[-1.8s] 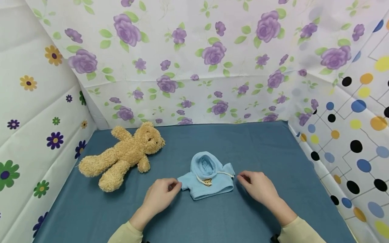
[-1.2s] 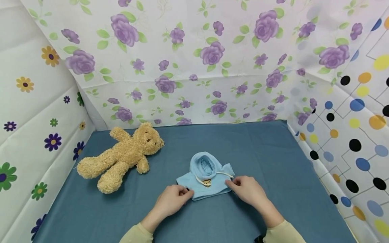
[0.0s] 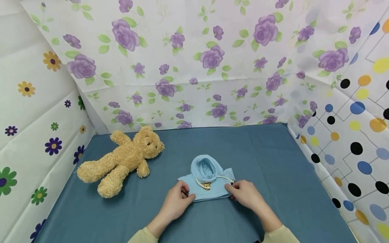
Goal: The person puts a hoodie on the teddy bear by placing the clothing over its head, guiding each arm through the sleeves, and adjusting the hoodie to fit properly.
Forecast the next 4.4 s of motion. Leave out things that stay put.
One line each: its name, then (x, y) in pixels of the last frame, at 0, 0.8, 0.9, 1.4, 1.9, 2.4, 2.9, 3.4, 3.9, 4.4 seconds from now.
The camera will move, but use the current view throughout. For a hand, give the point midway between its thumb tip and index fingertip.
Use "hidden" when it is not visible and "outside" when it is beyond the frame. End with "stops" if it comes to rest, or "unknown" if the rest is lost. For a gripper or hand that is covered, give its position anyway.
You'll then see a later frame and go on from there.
tan teddy bear: (126, 156) (126, 156) (126, 156) (126, 156) (126, 156) (126, 156) (126, 156) (123, 158) (132, 161) (168, 165)
small light blue hoodie: (207, 180) (205, 179) (205, 178) (193, 169) (171, 152) (155, 142) (147, 142) (144, 142) (149, 141) (173, 141)
left hand: (190, 192) (188, 192) (188, 189) (173, 169) (161, 139) (139, 131) (124, 138) (123, 139) (128, 145) (154, 152)
right hand: (225, 189) (223, 188) (221, 188) (200, 183) (168, 170) (152, 162) (145, 161) (142, 159) (153, 157) (183, 153)

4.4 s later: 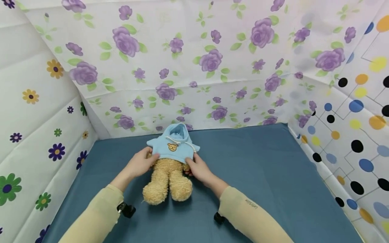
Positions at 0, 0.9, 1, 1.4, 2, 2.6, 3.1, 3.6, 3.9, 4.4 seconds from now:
tan teddy bear: (169, 166) (200, 164) stops
small light blue hoodie: (174, 144) (195, 143) (195, 143) (197, 142) (194, 143) (197, 137) (199, 128) (200, 129) stops
left hand: (156, 155) (182, 157) (181, 156) (181, 152) (181, 154) (183, 144) (184, 130) (186, 131) (186, 134) (183, 137)
right hand: (184, 155) (210, 155) (209, 153) (210, 148) (206, 151) (209, 137) (210, 127) (211, 131) stops

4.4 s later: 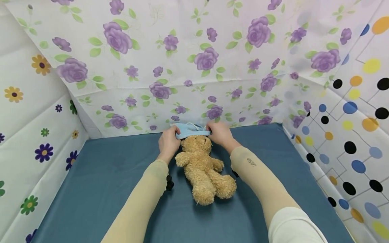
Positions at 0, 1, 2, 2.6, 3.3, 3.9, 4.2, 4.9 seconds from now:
tan teddy bear: (199, 165) (199, 169) (197, 172) (194, 171) (195, 169) (196, 169) stops
small light blue hoodie: (192, 130) (193, 134) (191, 135) (188, 137) (189, 141) stops
left hand: (177, 137) (180, 148) (182, 149) (178, 156) (178, 157) (178, 158) (180, 156) (176, 153)
right hand: (207, 133) (204, 144) (201, 148) (196, 152) (199, 154) stops

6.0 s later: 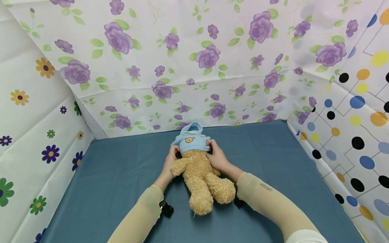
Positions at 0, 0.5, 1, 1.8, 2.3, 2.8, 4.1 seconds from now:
small light blue hoodie: (192, 139) (191, 140) (192, 141) (193, 143) (191, 141) (192, 143) (193, 151)
left hand: (180, 153) (181, 154) (180, 154) (180, 154) (181, 150) (182, 156) (181, 166)
right hand: (204, 149) (204, 149) (204, 151) (205, 151) (199, 148) (197, 152) (207, 164)

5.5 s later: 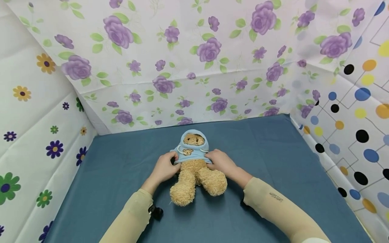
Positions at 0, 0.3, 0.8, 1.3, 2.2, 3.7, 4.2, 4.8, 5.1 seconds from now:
left hand: (176, 162) (176, 162) (176, 163) (176, 163) (181, 159) stops
right hand: (206, 162) (205, 153) (206, 163) (205, 161) (208, 154) (207, 160) (211, 157) (214, 155) (214, 155)

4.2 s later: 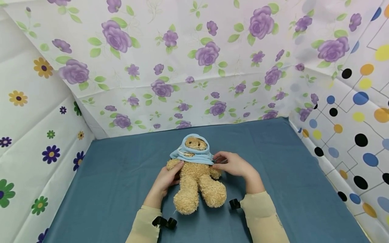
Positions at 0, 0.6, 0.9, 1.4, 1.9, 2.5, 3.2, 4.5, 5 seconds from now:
tan teddy bear: (194, 171) (194, 171) (194, 171) (189, 171) (180, 171) (163, 170) (189, 167) (193, 173) (193, 174)
small light blue hoodie: (193, 153) (192, 153) (193, 153) (189, 152) (181, 150) (165, 146) (189, 143) (194, 147) (193, 149)
left hand: (183, 165) (182, 165) (182, 164) (177, 160) (170, 158) (156, 151) (172, 154) (190, 162) (189, 164)
right hand: (210, 161) (213, 158) (213, 158) (214, 158) (214, 158) (214, 158) (215, 157) (199, 161) (198, 162)

